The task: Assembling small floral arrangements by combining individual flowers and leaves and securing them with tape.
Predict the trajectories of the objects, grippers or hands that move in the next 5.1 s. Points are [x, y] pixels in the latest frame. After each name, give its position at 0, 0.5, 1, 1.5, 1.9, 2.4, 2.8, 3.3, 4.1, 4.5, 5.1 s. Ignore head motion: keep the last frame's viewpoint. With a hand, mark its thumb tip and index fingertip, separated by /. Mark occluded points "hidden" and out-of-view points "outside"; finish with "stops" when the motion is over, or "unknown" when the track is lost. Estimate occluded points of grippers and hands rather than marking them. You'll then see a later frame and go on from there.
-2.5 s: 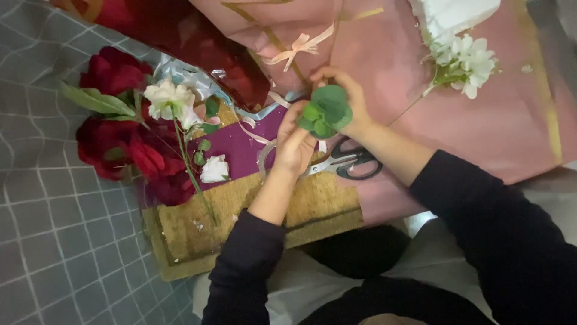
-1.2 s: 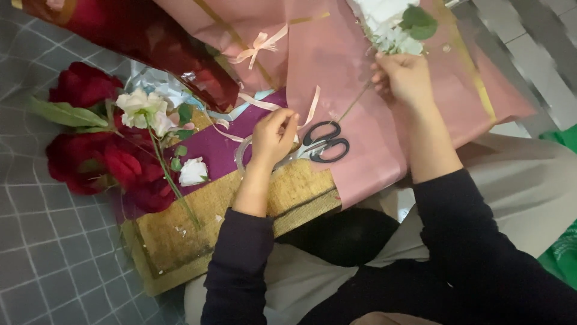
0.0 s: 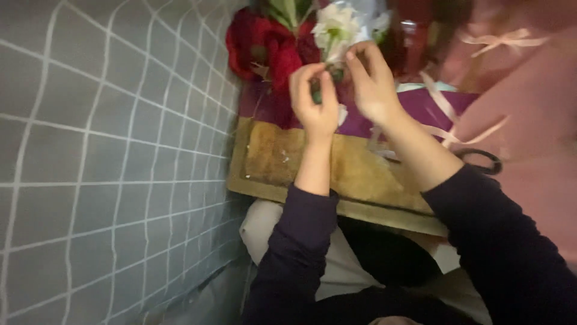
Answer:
forked stem with two white blooms: [337, 38] [325, 26] [348, 32] [445, 49] [432, 58] [429, 76] [426, 84] [432, 86] [437, 78] [419, 72] [404, 79]
pink lily: hidden hidden [346, 54] [387, 81] [378, 74] [304, 46] stops
left hand: [323, 74]/[323, 67] [294, 59]/[287, 54] [302, 59]/[303, 55] [404, 109]/[393, 70] [389, 92]/[382, 56] [387, 74]/[384, 58] [444, 128]/[439, 102] [453, 132]/[442, 111] [429, 112]/[429, 107] [421, 98]/[424, 92] [417, 99]/[425, 99]
right hand: [350, 54]/[349, 59] [320, 56]/[314, 68] [393, 64]/[377, 70] [504, 58]/[469, 58] [456, 130]/[473, 107] [468, 141]/[459, 113] [462, 140]/[423, 117] [473, 137]/[434, 122] [484, 127]/[478, 125] [462, 119]/[434, 110] [447, 129]/[418, 130]

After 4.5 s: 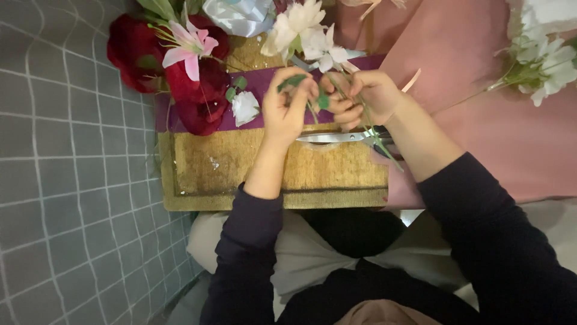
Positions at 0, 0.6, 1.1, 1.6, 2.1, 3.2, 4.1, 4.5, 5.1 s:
forked stem with two white blooms: [316, 52] [306, 62] [308, 67] [321, 74] [317, 74] [315, 79] [315, 79] [313, 75] [305, 68]
black-handled scissors: [362, 137] [362, 137] [362, 137] [362, 137] [362, 137] [362, 137] [362, 137] [365, 134] [456, 127]
left hand: [309, 81]/[310, 75] [316, 81]/[323, 80] [317, 84]/[322, 90] [323, 89]/[335, 84] [280, 68]/[286, 68] [329, 85]/[329, 66] [319, 85]/[323, 68] [324, 83]/[326, 72] [310, 75]/[311, 70]
right hand: [360, 94]/[332, 90] [346, 107]/[320, 113] [333, 96]/[311, 89] [357, 91]/[345, 77] [347, 106]/[342, 82] [411, 144]/[413, 134] [397, 121]/[394, 107] [388, 149]/[369, 123] [484, 156]/[463, 125]

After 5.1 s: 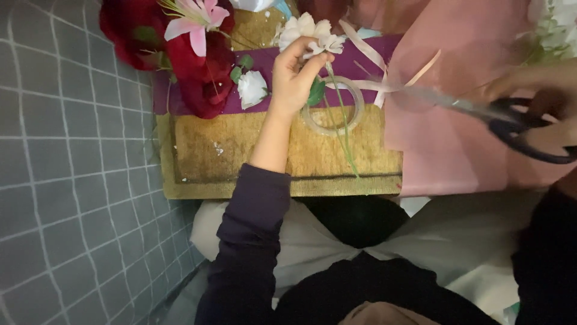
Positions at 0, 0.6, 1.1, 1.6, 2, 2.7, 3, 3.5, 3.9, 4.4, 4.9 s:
forked stem with two white blooms: [320, 47] [313, 36] [309, 32] [313, 33] [316, 33] [313, 37] [314, 36] [323, 41] [319, 39] [328, 44] [324, 43]
black-handled scissors: [482, 112] [370, 67] [361, 78] [357, 77] [357, 77] [350, 75] stops
left hand: [325, 55]/[327, 49] [320, 47]/[321, 43] [317, 44]/[311, 32] [321, 45]/[315, 37] [328, 57]/[318, 35] [326, 55]/[319, 40] [325, 55]/[319, 39] [332, 59]/[327, 46] [330, 59]/[320, 44] [338, 64]/[329, 55] [333, 63]/[325, 51]
right hand: [507, 142]/[484, 111] [370, 108]/[382, 68] [381, 116]/[364, 82] [368, 120]/[359, 78] [373, 116]/[363, 88] [361, 118]/[358, 92] [354, 124]/[362, 94] [358, 123]/[368, 104] [367, 117]/[369, 102] [361, 123]/[370, 101] [359, 122]/[372, 103]

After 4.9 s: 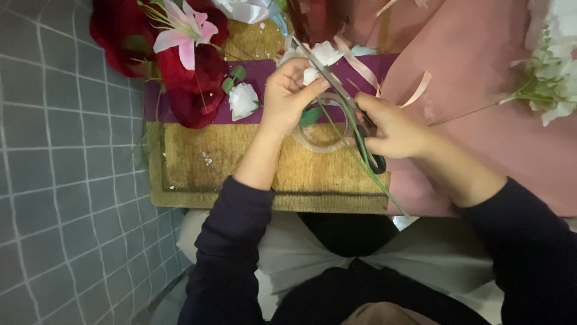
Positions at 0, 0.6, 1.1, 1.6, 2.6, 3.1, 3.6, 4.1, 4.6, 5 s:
forked stem with two white blooms: [317, 61] [323, 67] [321, 65] [326, 69] [291, 65] [302, 70] [324, 75] [371, 67] [369, 75] [372, 81]
black-handled scissors: [345, 96] [347, 100] [347, 98] [349, 100] [361, 94] [342, 103] [354, 124] stops
left hand: [326, 82]/[319, 69] [331, 88]/[322, 72] [326, 84]/[316, 68] [328, 91]/[319, 77] [300, 84]/[293, 67] [313, 86]/[306, 62] [333, 93]/[323, 61] [371, 76]/[355, 48] [370, 86]/[362, 60] [371, 95]/[371, 84]
right hand: [350, 141]/[365, 123] [347, 147]/[361, 122] [355, 137]/[360, 122] [346, 140]/[362, 121] [355, 143]/[361, 100] [361, 141]/[352, 104] [364, 106]/[359, 99] [376, 82]/[383, 71] [375, 86]/[379, 74] [377, 99]/[381, 86]

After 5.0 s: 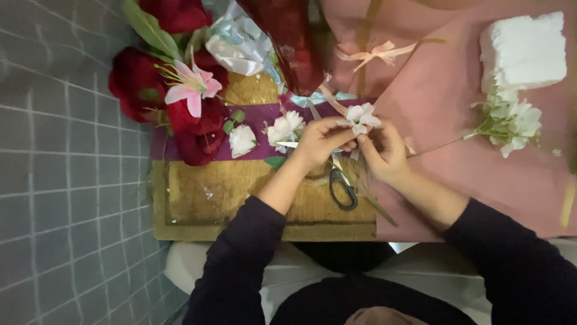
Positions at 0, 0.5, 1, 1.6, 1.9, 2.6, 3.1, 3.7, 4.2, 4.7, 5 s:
forked stem with two white blooms: [353, 123] [351, 119] [342, 115] [340, 112] [342, 112] [333, 129] [335, 136] [325, 121] [299, 99] [308, 106] [312, 112]
left hand: [354, 133]/[353, 124] [354, 127]/[353, 123] [349, 122]/[350, 112] [346, 118]/[346, 111] [350, 118]/[344, 116] [340, 140]/[337, 136] [342, 149]/[342, 148] [336, 134]/[334, 119] [305, 111]/[313, 108] [312, 121]/[314, 120] [308, 123]/[313, 127]
right hand: [359, 138]/[361, 127] [360, 131]/[362, 122] [355, 130]/[356, 121] [352, 130]/[351, 119] [353, 127]/[353, 117] [341, 150]/[344, 138] [346, 156]/[343, 148] [342, 145]/[342, 134] [317, 118]/[318, 108] [317, 124]/[318, 117] [315, 128]/[322, 120]

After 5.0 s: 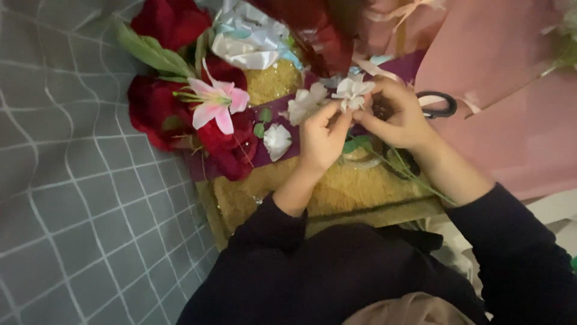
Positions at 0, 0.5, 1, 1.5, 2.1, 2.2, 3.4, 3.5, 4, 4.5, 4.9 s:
forked stem with two white blooms: [348, 96] [351, 102] [354, 93] [357, 97] [353, 97] [346, 95] [333, 87] [330, 85] [336, 90] [338, 92] [327, 88]
left hand: [345, 109]/[351, 111] [345, 105]/[351, 98] [357, 114]/[356, 95] [361, 123]/[360, 105] [361, 119]/[359, 111] [357, 115]/[354, 111] [340, 96]/[342, 95] [338, 98]/[339, 96] [341, 101]/[347, 102] [345, 100]/[346, 101] [333, 100]/[335, 100]
right hand: [356, 114]/[362, 102] [352, 111]/[361, 107] [359, 100]/[366, 98] [364, 104]/[373, 113] [362, 106]/[367, 97] [360, 107]/[361, 103] [349, 96]/[350, 92] [346, 98]/[346, 92] [348, 98]/[348, 99] [349, 98]/[352, 97] [352, 98]/[356, 104]

